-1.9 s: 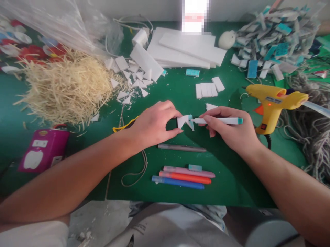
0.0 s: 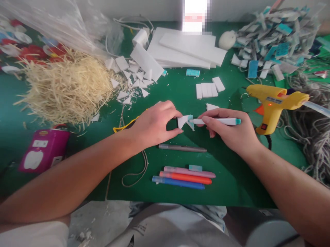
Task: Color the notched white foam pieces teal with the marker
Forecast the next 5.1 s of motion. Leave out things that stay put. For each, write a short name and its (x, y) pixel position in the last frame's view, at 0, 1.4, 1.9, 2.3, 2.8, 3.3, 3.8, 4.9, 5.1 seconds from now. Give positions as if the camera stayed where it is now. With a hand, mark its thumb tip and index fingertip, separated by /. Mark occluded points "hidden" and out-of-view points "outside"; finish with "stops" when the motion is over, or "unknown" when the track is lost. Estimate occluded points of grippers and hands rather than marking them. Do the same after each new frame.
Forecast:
white marker with teal end: (215, 121) (215, 122) (214, 121) (214, 122) (214, 123) (215, 123) (220, 116) (219, 119) (215, 122)
left hand: (179, 129)/(180, 119) (179, 129)/(181, 118) (180, 129)/(180, 118) (179, 128)/(180, 119) (179, 129)/(180, 119) (179, 129)/(180, 118) (176, 121)/(186, 99) (178, 124)/(185, 104) (179, 122)/(186, 104)
right hand: (200, 119)/(200, 122) (199, 119)/(199, 123) (199, 118)/(198, 122) (199, 118)/(197, 121) (198, 120)/(197, 124) (199, 119)/(199, 124) (205, 111)/(204, 113) (202, 116)/(202, 117) (200, 120)/(200, 121)

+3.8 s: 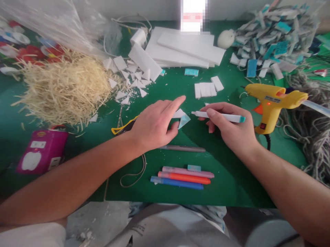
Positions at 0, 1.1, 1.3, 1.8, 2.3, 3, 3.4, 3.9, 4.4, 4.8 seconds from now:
white marker with teal end: (218, 116) (217, 119) (213, 122) (213, 123) (213, 126) (213, 119) (215, 124) (215, 122) (214, 120) (216, 124)
left hand: (175, 120)/(185, 99) (176, 124)/(183, 103) (177, 121)/(184, 104) stops
right hand: (203, 110)/(202, 113) (200, 115)/(200, 117) (198, 119)/(198, 120) (199, 120)/(197, 125) (199, 122)/(198, 127) (200, 119)/(198, 123) stops

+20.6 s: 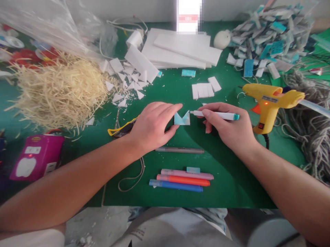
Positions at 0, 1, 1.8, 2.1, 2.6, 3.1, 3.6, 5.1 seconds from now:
right hand: (201, 111)/(201, 115) (203, 113)/(203, 121) (201, 114)/(201, 122) (202, 114)/(201, 121) (201, 113)/(201, 121) (196, 116)/(200, 123) (198, 116)/(199, 122) (204, 111)/(202, 118)

